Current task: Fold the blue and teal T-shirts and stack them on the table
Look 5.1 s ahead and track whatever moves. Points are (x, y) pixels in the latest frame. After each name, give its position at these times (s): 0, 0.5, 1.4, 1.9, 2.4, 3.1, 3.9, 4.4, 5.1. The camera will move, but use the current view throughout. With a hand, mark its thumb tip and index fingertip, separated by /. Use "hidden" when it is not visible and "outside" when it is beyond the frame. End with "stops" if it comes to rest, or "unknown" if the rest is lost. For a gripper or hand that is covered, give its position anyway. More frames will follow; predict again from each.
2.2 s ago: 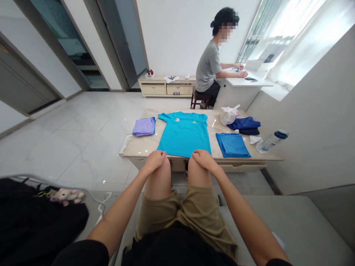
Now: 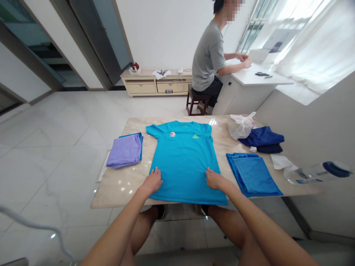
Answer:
teal T-shirt: (185, 159) (185, 171) (184, 176) (184, 175) (184, 175) hidden (186, 173) stops
left hand: (161, 182)/(161, 173) (167, 179)/(167, 172) (167, 178)/(165, 175) (169, 182)/(167, 177) (171, 183)/(171, 176) (168, 180)/(166, 172) (169, 180)/(168, 175) (172, 180)/(170, 174) (167, 181)/(165, 176)
right hand: (207, 179)/(204, 173) (207, 172)/(204, 168) (214, 159)/(214, 158) (203, 157)/(208, 160) (202, 155)/(203, 154) unknown

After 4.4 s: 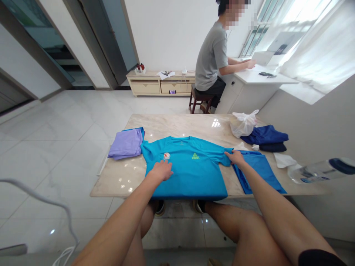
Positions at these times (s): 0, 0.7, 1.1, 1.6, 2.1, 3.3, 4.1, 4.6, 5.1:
teal T-shirt: (186, 169) (187, 170) (188, 170) (189, 170) (184, 171) (189, 176) stops
left hand: (172, 173)/(170, 168) (166, 174)/(165, 169) (173, 178)/(169, 177) (170, 173)/(167, 172) (160, 164)/(156, 163) (153, 163)/(150, 158) (155, 161)/(152, 162) (163, 164)/(158, 163) (169, 167)/(161, 166)
right hand: (222, 152)/(226, 153) (228, 151)/(231, 153) (232, 151)/(234, 155) (229, 149)/(231, 153) (201, 142)/(200, 149) (205, 164)/(205, 164) stops

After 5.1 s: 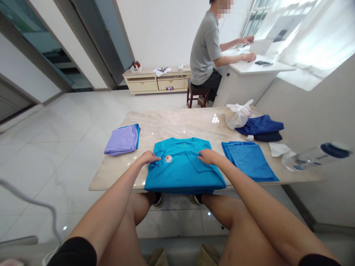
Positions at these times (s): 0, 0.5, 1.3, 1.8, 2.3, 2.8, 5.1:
teal T-shirt: (184, 168) (185, 170) (184, 171) (186, 170) (183, 168) (182, 175) (182, 158)
left hand: (164, 162)/(156, 161) (167, 157)/(162, 155) (155, 153)/(152, 149) (169, 161)/(170, 154) (171, 165)/(169, 154) (170, 176)/(171, 167) (162, 130)/(157, 128)
right hand: (199, 159)/(200, 158) (198, 159)/(199, 158) (193, 155)/(194, 153) (200, 151)/(198, 151) (193, 165)/(190, 155) (197, 169)/(195, 164) (200, 126)/(204, 125)

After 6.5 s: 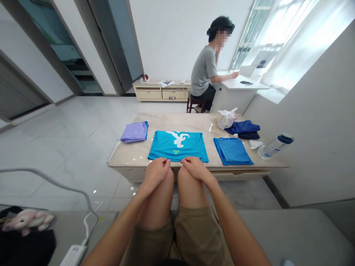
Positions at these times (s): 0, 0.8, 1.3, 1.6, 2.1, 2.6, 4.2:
left hand: (169, 160)/(169, 167) (165, 181)/(167, 168) (164, 176)/(166, 166) (160, 178)/(162, 166) (147, 176)/(150, 167) (159, 165)/(162, 167) (173, 164)/(175, 167)
right hand: (181, 161)/(180, 167) (188, 178)/(197, 165) (197, 176)/(202, 166) (199, 178)/(204, 166) (200, 177)/(203, 167) (201, 178)/(204, 168) (195, 139)/(196, 141)

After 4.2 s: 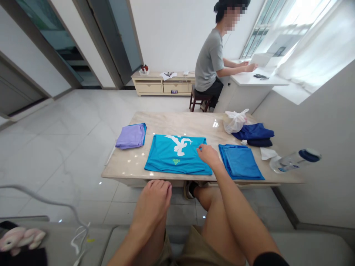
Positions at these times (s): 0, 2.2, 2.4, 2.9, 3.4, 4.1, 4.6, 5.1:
teal T-shirt: (179, 154) (172, 157) (171, 157) (169, 158) (169, 158) (171, 143) (172, 149) (170, 158)
right hand: (198, 149)/(199, 149) (182, 140)/(182, 141) (180, 139)/(181, 141) (169, 138)/(171, 141) (181, 154)/(184, 155) (187, 137)/(189, 140) (191, 131)/(194, 135) (185, 149)/(188, 150)

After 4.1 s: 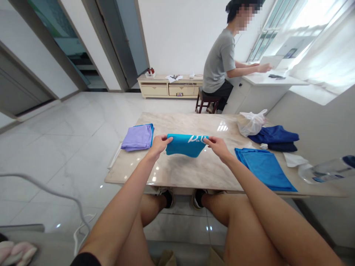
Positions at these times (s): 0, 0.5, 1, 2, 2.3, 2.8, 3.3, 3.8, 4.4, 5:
teal T-shirt: (186, 145) (189, 151) (184, 162) (221, 167) (254, 163) (309, 155) (265, 164) (270, 163) stops
left hand: (174, 138)/(172, 139) (174, 133)/(171, 136) (170, 154)/(172, 152) (182, 156)/(178, 154) (188, 165)/(184, 161) (212, 167)/(205, 161) (200, 162)/(194, 160) (195, 162)/(189, 160) (161, 165)/(156, 164) (149, 142)/(146, 138)
right hand: (202, 139)/(203, 141) (207, 131)/(210, 137) (197, 152)/(201, 153) (221, 151)/(227, 153) unknown

